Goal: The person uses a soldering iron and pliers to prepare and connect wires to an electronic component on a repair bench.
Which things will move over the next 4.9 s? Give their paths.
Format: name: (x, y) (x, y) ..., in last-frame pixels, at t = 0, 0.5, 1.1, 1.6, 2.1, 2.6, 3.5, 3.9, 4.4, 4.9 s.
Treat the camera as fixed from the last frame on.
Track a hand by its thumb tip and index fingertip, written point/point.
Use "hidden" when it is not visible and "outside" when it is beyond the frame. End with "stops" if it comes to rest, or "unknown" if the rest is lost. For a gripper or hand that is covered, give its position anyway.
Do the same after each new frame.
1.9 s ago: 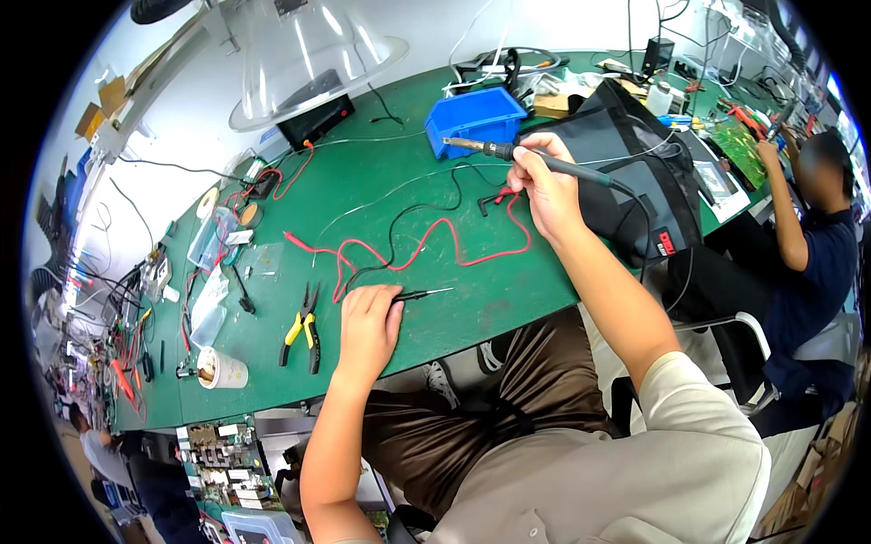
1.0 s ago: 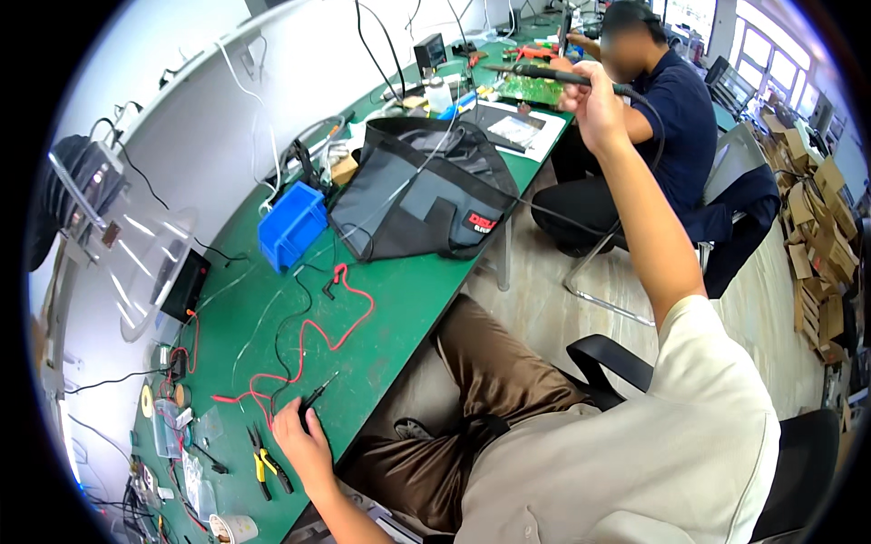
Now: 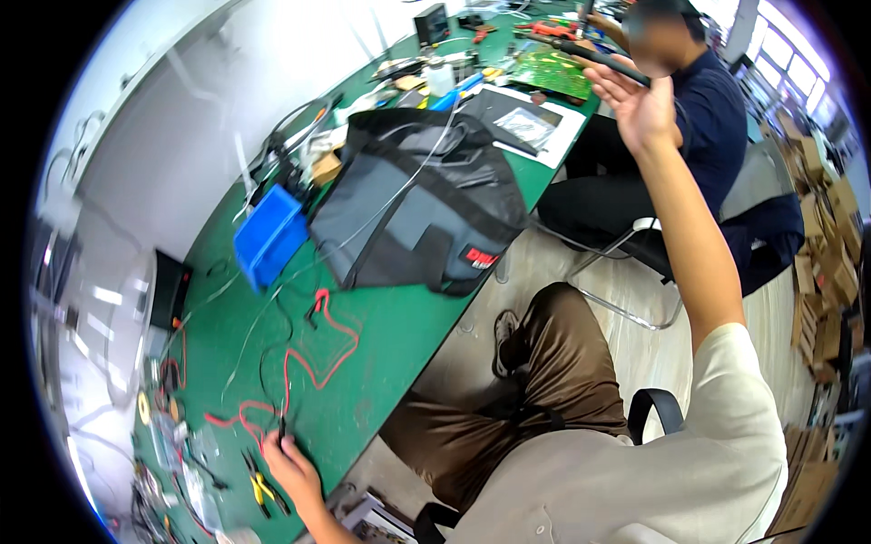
soldering iron: (599, 58) (510, 14) outside outside outside outside outside outside outside hidden
black test probe with lead: (282, 426) hidden hidden hidden hidden (255, 452) (288, 471) (298, 483) (292, 480) (311, 493)
thin silver solder wire: (374, 224) (440, 217) (454, 152) (457, 158) (463, 171) (456, 100) (450, 194) (444, 130) (435, 104) (450, 173)
left hand: (284, 443)/(279, 434) (296, 463)/(285, 466) (286, 465)/(287, 494) (283, 488)/(289, 517) (275, 481)/(285, 518) (263, 436)/(283, 467) (299, 449)/(322, 462) (307, 461)/(331, 470) (299, 459)/(325, 468) (310, 481)/(334, 482)
right hand: (651, 61)/(610, 57) (527, 16)/(520, 20) (503, 12)/(496, 16) (498, 22)/(495, 25) (504, 14)/(495, 18) (488, 16)/(486, 22) (534, 128)/(532, 126) (518, 47)/(522, 46) outside (422, 50)/(419, 46)

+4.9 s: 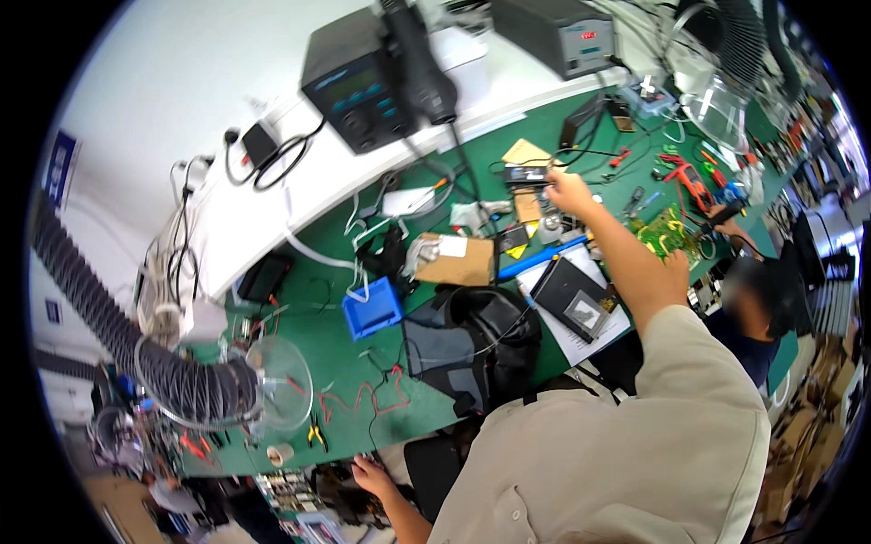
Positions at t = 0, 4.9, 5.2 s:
black test probe with lead: (354, 464) (355, 414) (355, 414)
thin silver solder wire: (504, 333) (439, 372) (439, 372)
left hand: (356, 459)/(366, 460) outside/(366, 542) (363, 542)/(364, 537)
right hand: (544, 189)/(545, 178) outside (477, 490)/(475, 485)

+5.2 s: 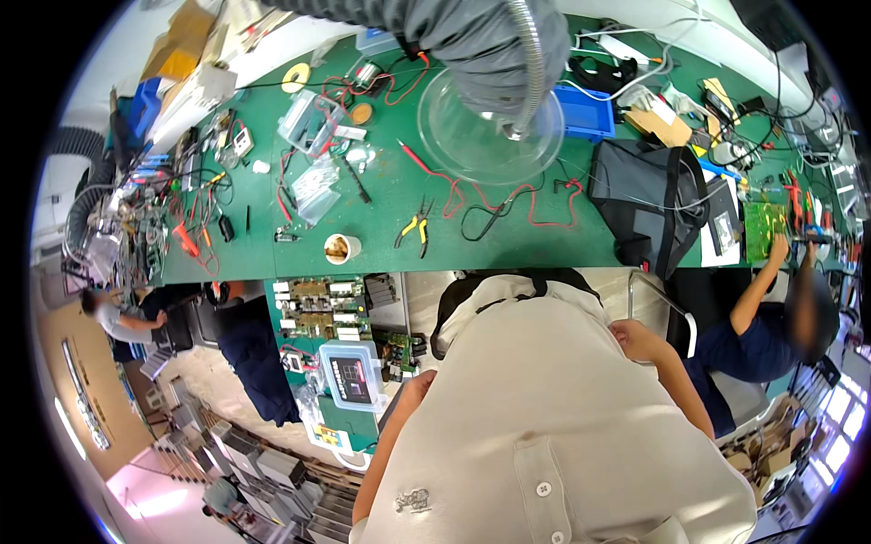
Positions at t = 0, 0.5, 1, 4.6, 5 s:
left hand: (444, 387)/(445, 380) (433, 377)/(430, 374) (418, 405)/(419, 401) unknown
right hand: (613, 345)/(609, 339) (596, 361)/(602, 348) (621, 352)/(615, 338) unknown

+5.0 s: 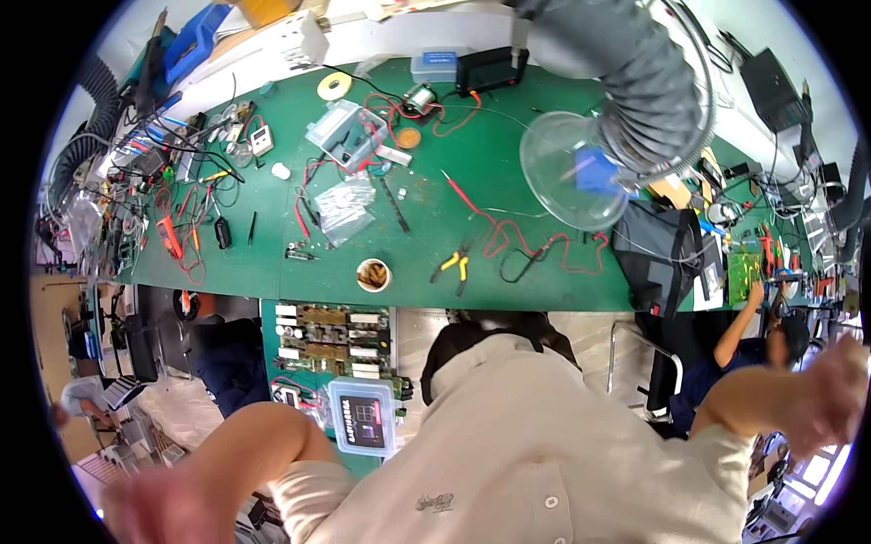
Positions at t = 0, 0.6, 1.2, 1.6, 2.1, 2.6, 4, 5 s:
black test probe with lead: (538, 253) (538, 253) (538, 253) (538, 253) (531, 262) (511, 277) (529, 264) (558, 236)
small black heat-shrink tube: hidden hidden hidden hidden (430, 295) (467, 247) (429, 284) (442, 330)

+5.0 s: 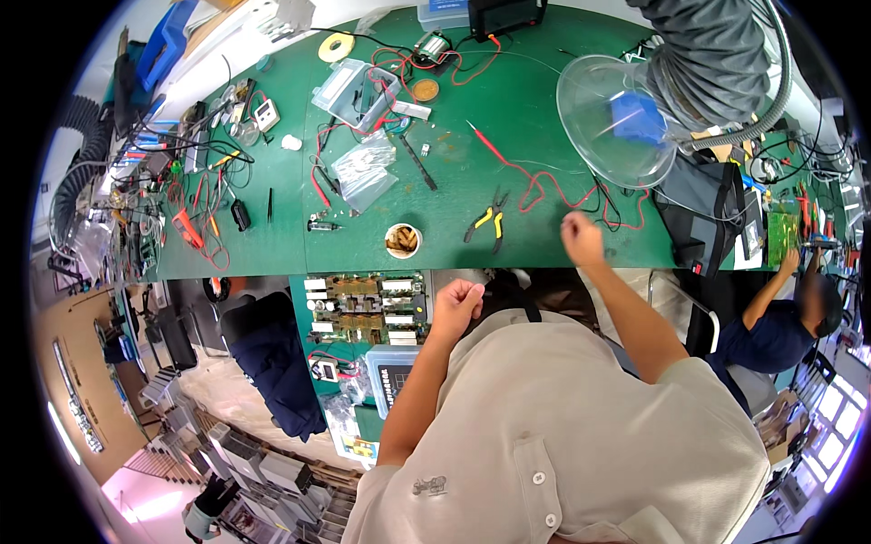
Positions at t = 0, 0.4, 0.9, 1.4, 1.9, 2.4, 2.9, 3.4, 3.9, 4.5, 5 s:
yellow-handled pliers: (490, 218) (493, 216) (498, 228) (481, 235) (477, 238) (504, 247) (493, 246) (488, 252) (486, 270) (488, 266) (491, 252)
small black heat-shrink tube: (480, 292) (464, 302) (463, 284) (467, 263) (486, 273) (510, 295) (436, 233) (440, 234) (449, 279) (455, 271) (466, 247)
left hand: (480, 288)/(478, 295) (464, 304)/(462, 302) (458, 290)/(461, 283) (472, 266)/(479, 257) (486, 279)/(489, 270) (509, 298)/(515, 287) (431, 244)/(432, 232) (433, 245)/(433, 233) (466, 285)/(459, 268) (461, 277)/(458, 268) (461, 260)/(463, 245)
right hand: (565, 225)/(567, 220) (495, 236)/(514, 231) (509, 238)/(521, 238) (504, 252)/(515, 249) (491, 286)/(492, 228) (501, 283)/(491, 244) (510, 287)/(494, 264) (509, 288)/(492, 270) (520, 286)/(503, 276) (521, 280)/(519, 270) (517, 278)/(514, 262)

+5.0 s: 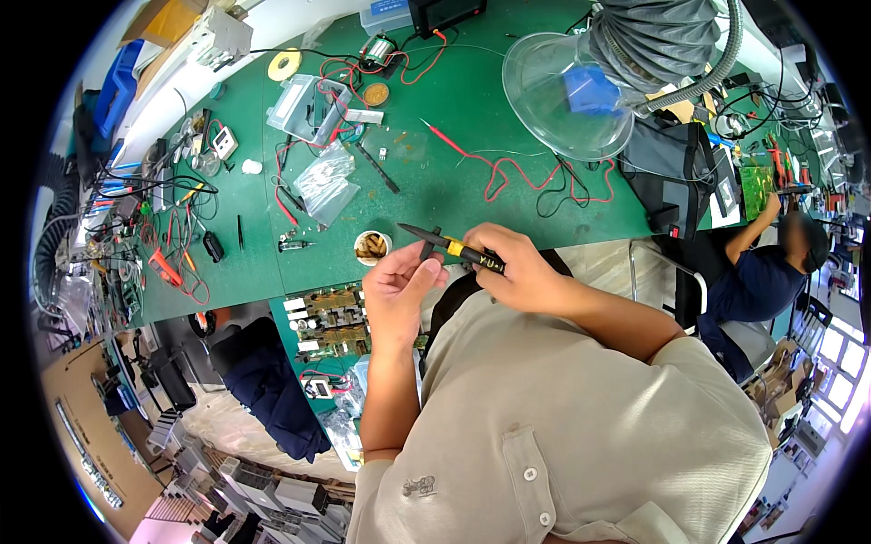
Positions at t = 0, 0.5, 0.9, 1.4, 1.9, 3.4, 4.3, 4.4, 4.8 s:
yellow-handled pliers: (453, 248) (448, 244) (474, 216) (496, 214) (517, 233) (661, 291) (616, 257) (618, 258) (612, 262)
small black heat-shrink tube: (429, 246) (432, 214) (435, 190) (437, 186) (448, 200) (654, 269) (630, 243) stops
left hand: (426, 260)/(426, 244) (423, 248)/(429, 244) (458, 210)/(459, 221) (476, 204)/(475, 212) (498, 226)/(497, 239) (615, 318)/(638, 277) (599, 289)/(611, 270) (601, 290)/(611, 270) (593, 299)/(604, 277)
right hand: (486, 269)/(480, 254) (478, 277)/(462, 245) (502, 254)/(490, 228) (510, 256)/(508, 226) (518, 267)/(524, 240) (658, 284)/(639, 285) (799, 375)/(813, 387) unknown

